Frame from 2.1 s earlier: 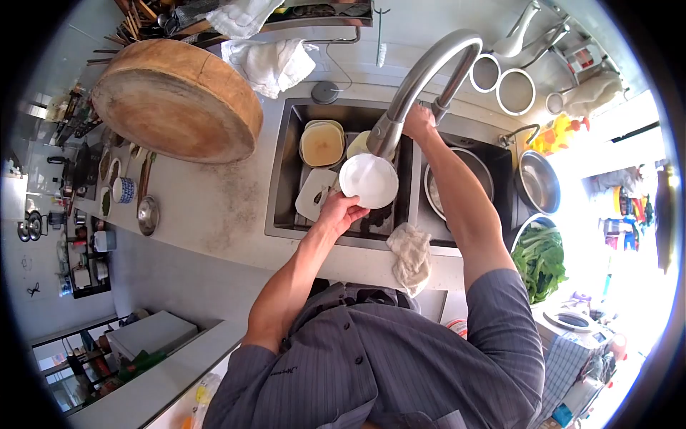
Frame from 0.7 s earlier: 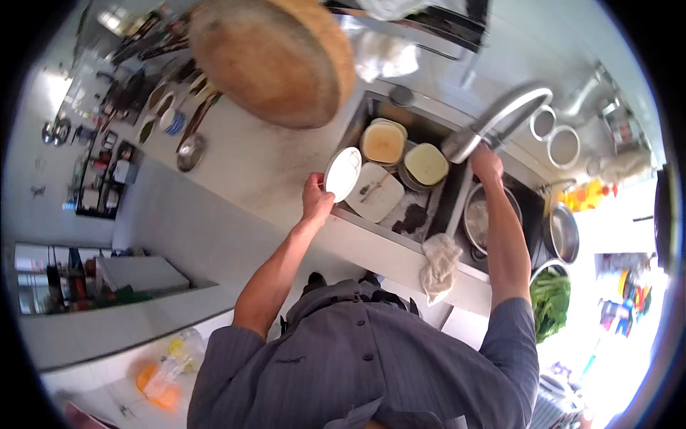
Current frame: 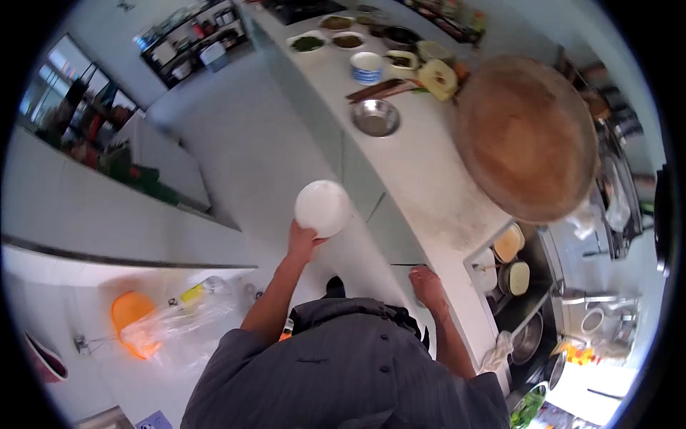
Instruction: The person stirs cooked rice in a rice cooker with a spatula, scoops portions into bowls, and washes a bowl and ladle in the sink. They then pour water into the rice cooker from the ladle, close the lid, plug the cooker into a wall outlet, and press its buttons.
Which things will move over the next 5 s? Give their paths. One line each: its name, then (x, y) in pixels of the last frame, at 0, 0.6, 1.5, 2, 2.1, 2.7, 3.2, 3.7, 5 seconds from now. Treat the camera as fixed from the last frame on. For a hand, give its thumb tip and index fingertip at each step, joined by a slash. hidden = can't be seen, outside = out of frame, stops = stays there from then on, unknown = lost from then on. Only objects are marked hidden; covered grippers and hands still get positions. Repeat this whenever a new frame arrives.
white shallow bowl: (323, 208) (253, 267) (169, 86) (190, 35) (191, 29) (196, 24) (196, 7) (186, 23) (113, 77)
left hand: (316, 232)/(312, 212) (257, 272)/(257, 271) (170, 91)/(171, 92) (185, 41)/(188, 39) (186, 33)/(189, 32) (192, 27)/(194, 27) (191, 10)/(194, 10) (174, 25)/(177, 27) (103, 77)/(105, 78)
right hand: (412, 275)/(413, 270) (297, 186)/(297, 184) (220, 71)/(222, 74) (208, 25)/(209, 25) (207, 20)/(208, 20) (205, 10)/(206, 11) (200, 4)/(200, 7) (190, 18)/(192, 20) (116, 72)/(116, 74)

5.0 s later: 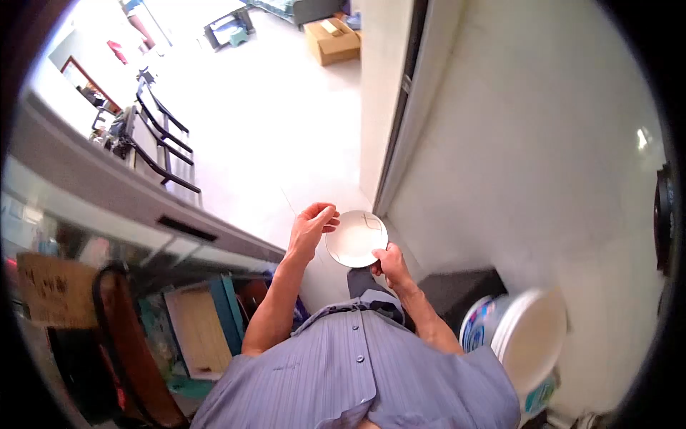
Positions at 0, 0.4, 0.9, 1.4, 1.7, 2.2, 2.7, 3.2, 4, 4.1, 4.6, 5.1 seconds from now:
white shallow bowl: (357, 238) (325, 139) (313, 79) (323, 63) (333, 59) (329, 66) (319, 84) (316, 113) (317, 285) (313, 309) outside outside
left hand: (332, 206)/(337, 207) (305, 91)/(309, 94) (351, 2)/(361, 9) (387, 1)/(399, 20) (400, 9)/(410, 29) outside/(424, 12) (421, 19)/(435, 35) (306, 10)/(319, 5) (339, 260)/(345, 272) (335, 289)/(340, 301) outside outside
right hand: (375, 249)/(372, 249) (343, 145)/(339, 145) (323, 81)/(323, 85) (329, 66)/(331, 68) (331, 64)/(336, 66) (318, 72)/(325, 77) (304, 89)/(313, 95) (296, 115)/(303, 119) (295, 268)/(302, 277) (293, 289)/(300, 299) (309, 413)/(308, 420) outside

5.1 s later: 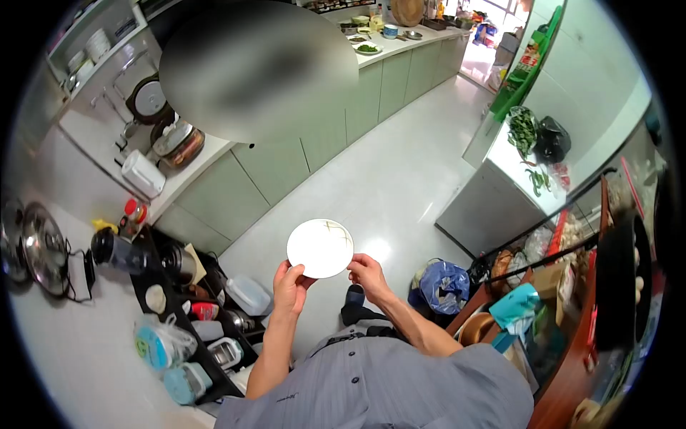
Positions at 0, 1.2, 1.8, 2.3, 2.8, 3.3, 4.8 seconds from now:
white shallow bowl: (319, 248) (310, 105) (240, 112) (174, 136) (155, 141) stops
white rice spatula: hidden (179, 111) (179, 111) (172, 117) (178, 128) (170, 119) (176, 136)
left hand: (301, 264)/(301, 253) (304, 112)/(301, 114) (240, 119)/(237, 121) (169, 147)/(167, 147) (153, 147)/(150, 150) stops
right hand: (352, 266)/(348, 260) (346, 123)/(344, 126) (276, 115)/(275, 118) (175, 105)/(171, 104) (176, 114)/(177, 114) (171, 104)/(171, 105) (174, 124)/(176, 124)

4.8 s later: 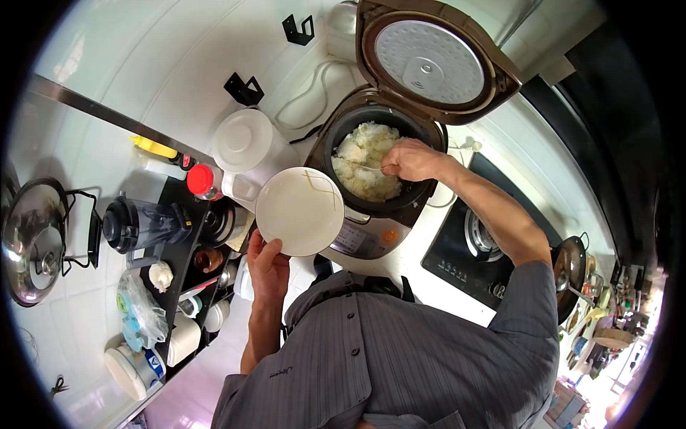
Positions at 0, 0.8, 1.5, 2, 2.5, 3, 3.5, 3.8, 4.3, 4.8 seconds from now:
white shallow bowl: (300, 211) (290, 219) (308, 202) (359, 179) (365, 173) (358, 168) (296, 202) (284, 209) (293, 210) (294, 210)
white rice spatula: (373, 168) (365, 166) (393, 151) (384, 152) (392, 146) (375, 184) (406, 144) (384, 154) (380, 163) (374, 173)
left hand: (276, 241)/(273, 222) (270, 251)/(266, 232) (284, 233)/(277, 211) (332, 202)/(331, 181) (335, 195)/(336, 177) (332, 191)/(333, 170) (270, 231)/(268, 207) (260, 242)/(255, 216) (268, 241)/(266, 217) (270, 242)/(266, 219)
right hand: (389, 170)/(394, 171) (374, 171)/(378, 174) (409, 151)/(418, 159) (418, 165)/(423, 161) (440, 189)/(433, 160) (423, 220)/(412, 192) (444, 167)/(442, 159) (421, 164)/(416, 158) (399, 159)/(399, 159) (391, 174)/(391, 172)

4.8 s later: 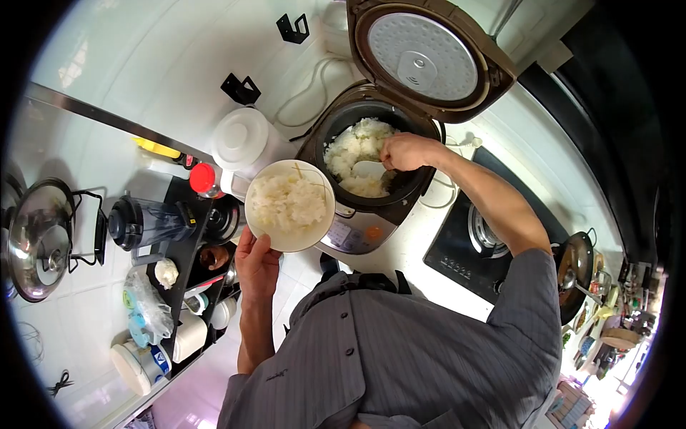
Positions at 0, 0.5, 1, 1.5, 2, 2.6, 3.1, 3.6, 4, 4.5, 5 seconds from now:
white shallow bowl: (289, 205) (292, 206) (293, 204) (294, 200) (304, 192) (335, 172) (338, 170) (283, 201) stops
white rice spatula: (373, 168) (372, 174) (371, 177) (374, 175) (390, 157) (350, 148) (376, 147) (394, 123) (383, 166) (359, 142) (380, 137)
left hand: (265, 237)/(263, 214) (268, 237)/(265, 214) (269, 236)/(266, 212) (268, 231)/(265, 208) (277, 222)/(276, 198) (309, 198)/(311, 176) (309, 198)/(311, 172) (257, 232)/(257, 208) stops
right hand: (389, 168)/(389, 167) (391, 172)/(398, 173) (390, 179)/(397, 183) (393, 178)/(401, 186) (408, 160)/(408, 169) (407, 181)/(391, 155) (411, 188)/(400, 159) (425, 150)/(420, 140) (410, 174)/(410, 177) (389, 157)/(391, 159) (406, 147)/(407, 148)

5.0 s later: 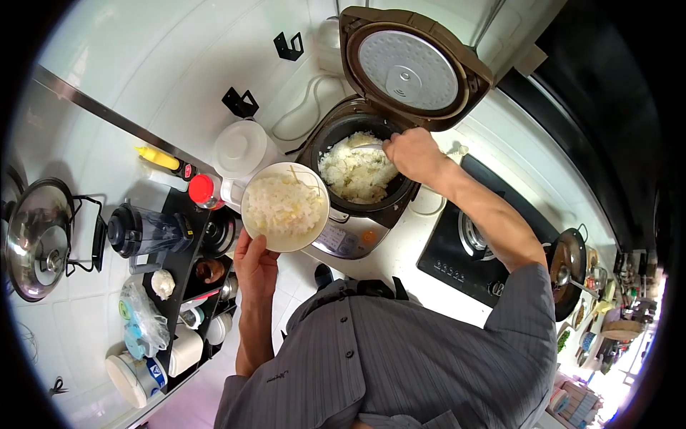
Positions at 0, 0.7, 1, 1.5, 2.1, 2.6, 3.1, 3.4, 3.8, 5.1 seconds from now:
white shallow bowl: (285, 207) (300, 191) (322, 159) (337, 144) (329, 148) (323, 146) (303, 151) (300, 161) (294, 175) (283, 207)
white rice spatula: (371, 146) (385, 155) (396, 143) (411, 144) (358, 135) (363, 183) (357, 164) (385, 156) (392, 129) (390, 170)
left hand: (261, 237)/(260, 215) (274, 218)/(274, 196) (298, 170)/(295, 151) (315, 144)/(312, 130) (304, 151)/(304, 134) (301, 152)/(301, 133) (276, 165)/(274, 146) (273, 178)/(272, 159) (266, 193)/(263, 172) (255, 231)/(255, 212)
right hand: (395, 154)/(397, 156) (415, 162)/(410, 159) (427, 161)/(424, 155) (437, 167)/(435, 156) (401, 157)/(390, 138) (400, 178)/(393, 173) (382, 175)/(382, 179) (410, 161)/(409, 164) (417, 150)/(417, 150) (418, 193)/(423, 193)

